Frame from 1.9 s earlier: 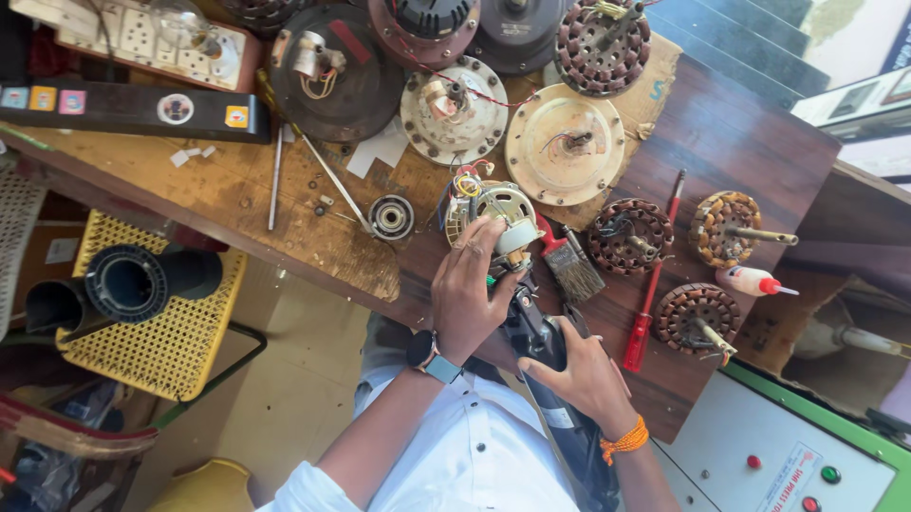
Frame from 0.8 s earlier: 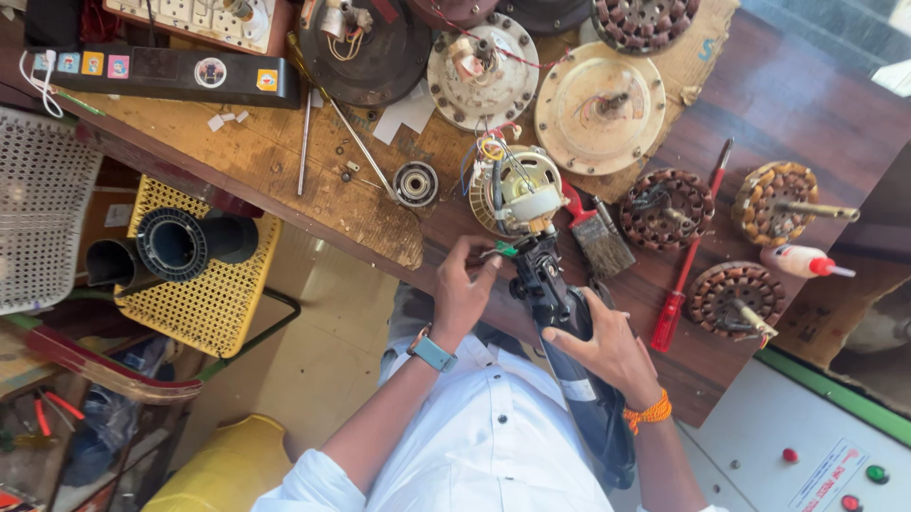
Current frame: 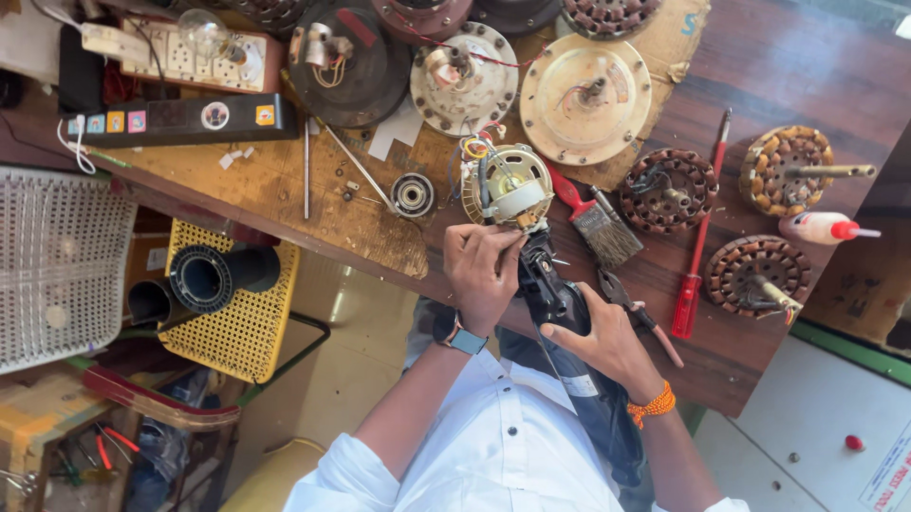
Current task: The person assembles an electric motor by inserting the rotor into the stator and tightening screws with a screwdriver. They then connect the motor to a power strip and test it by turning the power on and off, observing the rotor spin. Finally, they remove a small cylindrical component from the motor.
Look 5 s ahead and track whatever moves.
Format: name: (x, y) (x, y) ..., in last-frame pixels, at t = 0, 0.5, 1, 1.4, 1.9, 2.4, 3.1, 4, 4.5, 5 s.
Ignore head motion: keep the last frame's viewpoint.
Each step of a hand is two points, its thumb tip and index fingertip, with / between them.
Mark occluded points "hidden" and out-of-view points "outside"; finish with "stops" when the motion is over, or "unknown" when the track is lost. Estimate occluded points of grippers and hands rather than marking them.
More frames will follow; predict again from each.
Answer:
metal fan motor with wires: (508, 188) (519, 188) (494, 165) (498, 163) (508, 161) (516, 175) (533, 178) stops
black plastic fan stand: (584, 367) (587, 359) (566, 339) (548, 324) (563, 317) (581, 330) (594, 335) (610, 369) (611, 372) (608, 376)
left hand: (522, 236)/(514, 234) (529, 230)/(508, 176) (503, 198)/(487, 145) (495, 191)/(476, 142) (508, 184)/(497, 137) (511, 207)/(509, 194) (533, 224)/(517, 198) (573, 250)/(558, 213) (551, 234)/(544, 227) (544, 233)/(537, 229)
right hand: (543, 331)/(565, 294) (551, 327)/(570, 292) (534, 305)/(561, 277) (520, 299)/(552, 266) (530, 299)/(566, 266) (574, 291)/(570, 277) (559, 306)/(573, 279) (574, 321)/(591, 285) (569, 325)/(599, 286) (566, 326)/(584, 297)

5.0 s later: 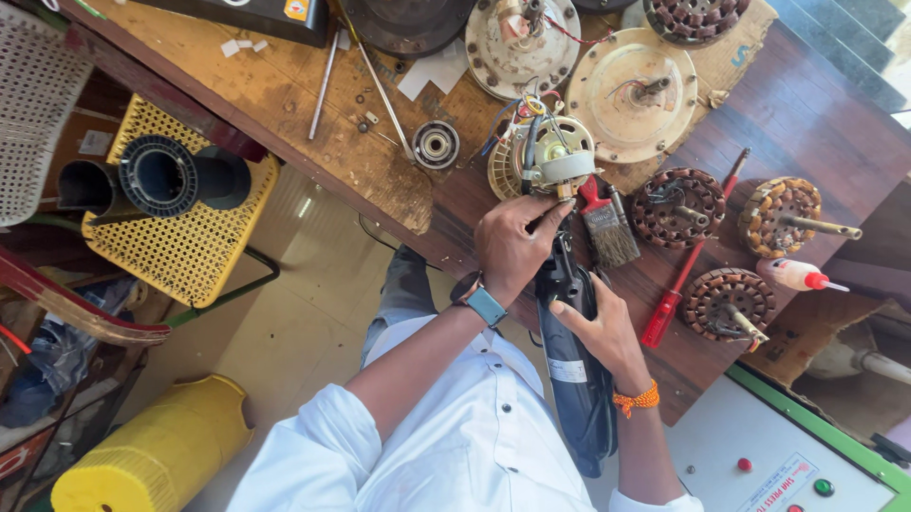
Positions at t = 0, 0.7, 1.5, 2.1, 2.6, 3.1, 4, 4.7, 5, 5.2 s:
metal fan motor with wires: (548, 158) (542, 163) (538, 173) (536, 157) (543, 143) (539, 129) (513, 149) (460, 139) (455, 135) (456, 132)
black plastic fan stand: (578, 361) (575, 365) (570, 356) (578, 349) (580, 315) (559, 264) (499, 298) (503, 353) (491, 347) (493, 341)
small metal screw: hidden hidden hidden hidden hidden hidden (395, 93) (460, 191) (454, 180) (456, 179)
left hand: (566, 205)/(558, 200) (569, 215)/(555, 206) (561, 221)/(555, 157) (561, 195)/(557, 131) (563, 171)/(558, 109) (576, 173)/(575, 139) (511, 200)/(528, 173) (451, 192)/(487, 152) (441, 181)/(478, 145) (441, 174)/(480, 138)
right hand: (552, 305)/(570, 283) (550, 314)/(570, 291) (547, 321)/(562, 294) (546, 302)/(564, 278) (568, 249)/(569, 246) outside (390, 100)/(412, 84) (459, 201)/(466, 192) (453, 189)/(461, 181) (454, 184)/(463, 179)

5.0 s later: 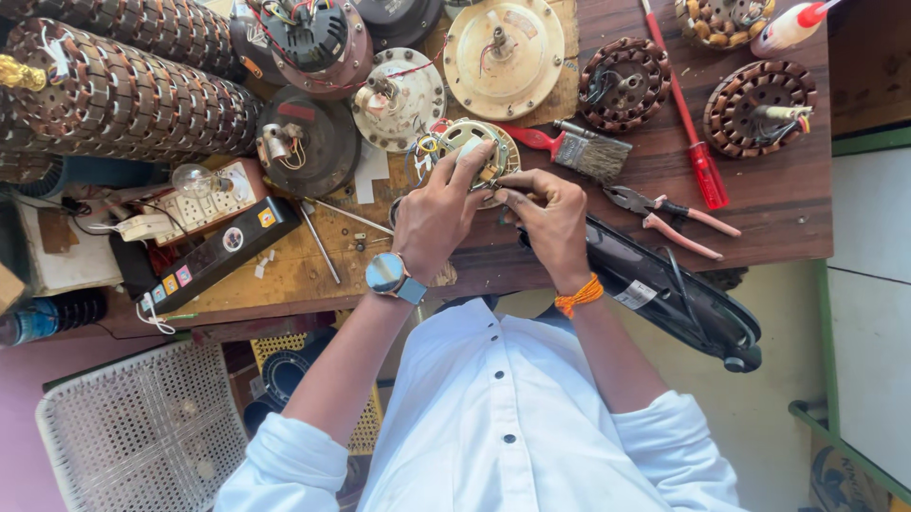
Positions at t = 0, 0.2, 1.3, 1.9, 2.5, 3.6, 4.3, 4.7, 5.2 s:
metal fan motor with wires: (474, 158) (470, 155) (462, 152) (445, 154) (474, 137) (469, 121) (475, 125) (471, 124) (467, 132)
black plastic fan stand: (648, 284) (644, 279) (603, 279) (590, 275) (623, 272) (626, 267) (632, 274) (623, 277) (607, 285)
small metal screw: (494, 185) (495, 183) (512, 181) hidden hidden hidden hidden hidden hidden
left hand: (486, 195)/(486, 142) (481, 189)/(482, 136) (483, 191)/(495, 126) (496, 194)/(483, 139) (519, 178)/(513, 127) (517, 160)/(513, 111) (520, 164)/(517, 117) (514, 165)/(502, 146) (482, 183)/(501, 168)
right hand: (499, 191)/(500, 181) (496, 187)/(500, 178) (513, 182)/(524, 171) (507, 184)/(511, 168) (583, 262)/(591, 220) (581, 245)/(602, 229) (592, 244)/(599, 237) (580, 248)/(599, 243) (559, 260)/(580, 251)

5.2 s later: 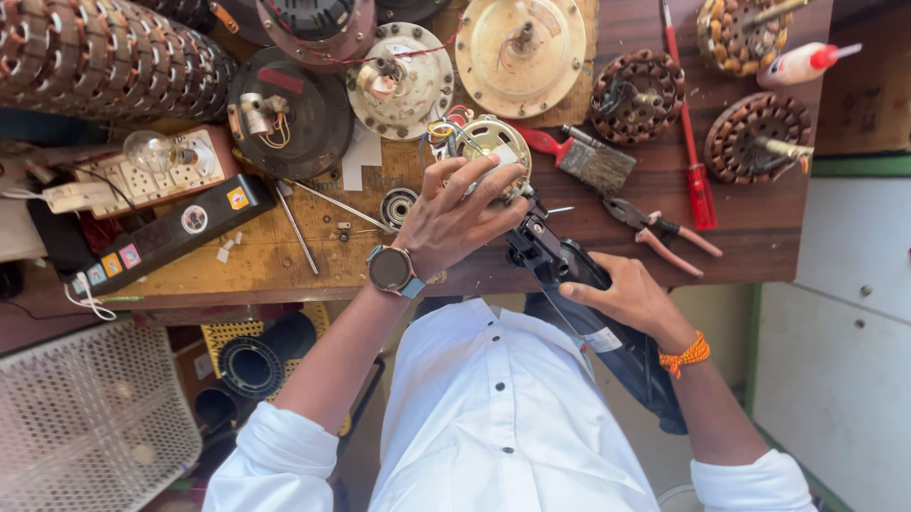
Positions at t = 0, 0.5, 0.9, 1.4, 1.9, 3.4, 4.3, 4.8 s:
metal fan motor with wires: (488, 156) (489, 166) (489, 169) (485, 171) (482, 164) (507, 160) (515, 163) (500, 169)
black plastic fan stand: (605, 320) (598, 330) (593, 335) (593, 335) (612, 321) (673, 296) (667, 308) (644, 312)
long red screwdriver: (686, 125) (686, 125) (686, 125) (686, 125) (686, 125) (686, 125) (800, 197) (652, 325)
left hand: (497, 212)/(522, 202) (507, 218)/(511, 206) (498, 223)/(502, 210) (484, 221)/(508, 211) (495, 221)/(513, 199) (520, 202)/(528, 189) (508, 208)/(531, 200) (493, 213)/(513, 201)
right hand: (562, 292)/(577, 280) (554, 302)/(568, 285) (551, 307)/(566, 293) (550, 305)/(561, 288) (567, 295)/(577, 278) (697, 226)/(720, 199) (840, 357)/(810, 344) (751, 410)/(723, 399)

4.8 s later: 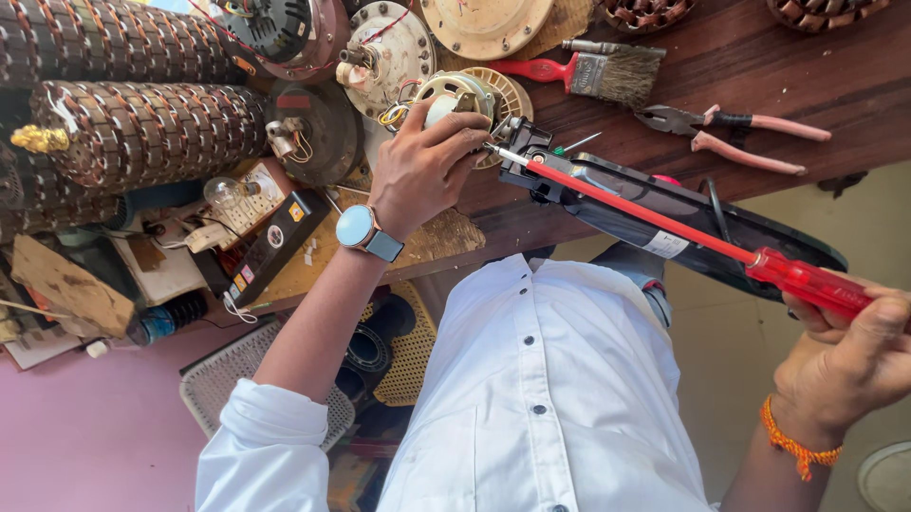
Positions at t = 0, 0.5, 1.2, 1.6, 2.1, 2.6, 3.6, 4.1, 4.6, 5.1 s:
metal fan motor with wires: (463, 110) (459, 110) (462, 105) (460, 108) (461, 111) (461, 113) (443, 107) (444, 104) (451, 98) (457, 90)
black plastic fan stand: (672, 223) (668, 224) (679, 222) (676, 223) (676, 222) (678, 221) (643, 217) (643, 212) (693, 156) (702, 157)
long red screwdriver: (697, 236) (681, 241) (687, 261) (683, 262) (687, 301) (704, 261) (677, 265) (686, 250) (690, 233) (695, 226)
left hand: (473, 157)/(486, 139) (472, 154)/(483, 134) (472, 153)/(486, 137) (473, 158)/(488, 142) (477, 157)/(492, 145) (469, 170)/(494, 118) (469, 153)/(487, 121) (464, 149)/(492, 104) (463, 138)/(485, 82) (461, 138)/(470, 118)
right hand: (880, 322)/(844, 313) (839, 312)/(815, 309) (839, 358)/(830, 346) (833, 357)/(829, 342) (830, 411)/(843, 396) (819, 327)/(842, 321) (796, 356)/(816, 335) (818, 341)/(835, 317) (807, 316)/(822, 285) (818, 309)/(821, 287)

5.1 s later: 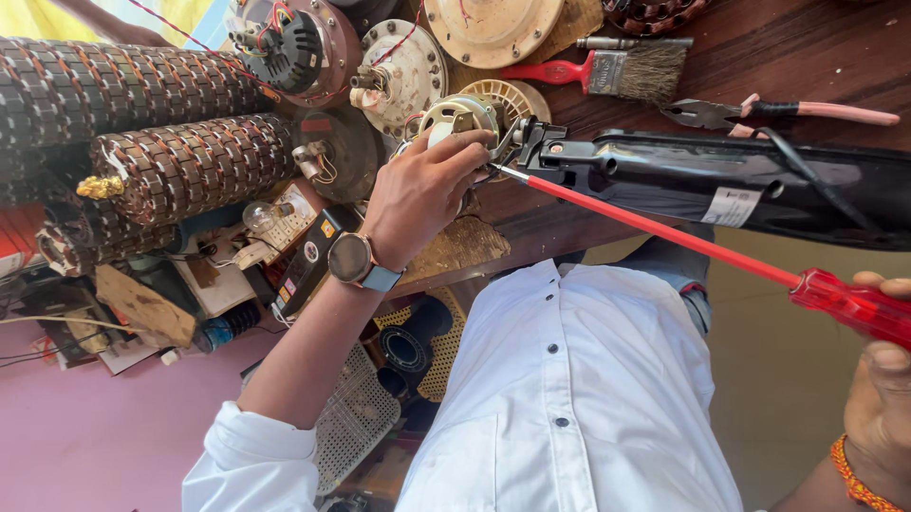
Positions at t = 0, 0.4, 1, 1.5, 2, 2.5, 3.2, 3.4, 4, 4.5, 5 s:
metal fan motor with wires: (467, 129) (470, 116) (474, 112) (469, 110) (474, 117) (472, 118) (475, 131) (468, 128) (473, 122) (483, 129) (482, 126)
black plastic fan stand: (733, 185) (741, 171) (742, 173) (731, 179) (735, 180) (732, 190) (701, 222) (686, 224) (706, 212) (724, 218) (705, 222)
long red screwdriver: (729, 256) (720, 263) (722, 260) (725, 271) (747, 269) (736, 262) (758, 240) (755, 240) (786, 248) (766, 252) (742, 252)
left hand: (475, 174)/(482, 156) (481, 167)/(483, 146) (485, 173)/(487, 136) (474, 169)/(486, 138) (474, 177)/(492, 152) (474, 175)/(490, 149) (501, 183)/(509, 153) (501, 178)/(517, 138) (490, 169)/(512, 143) (500, 175)/(516, 148) (500, 171)/(515, 146)
right hand: (878, 349)/(881, 323) (858, 326)/(858, 307) (867, 331)/(846, 310) (851, 335)/(837, 318) (861, 337)/(851, 321) (851, 332)/(847, 316) (895, 307)/outside (881, 311)/outside outside outside (866, 326)/outside

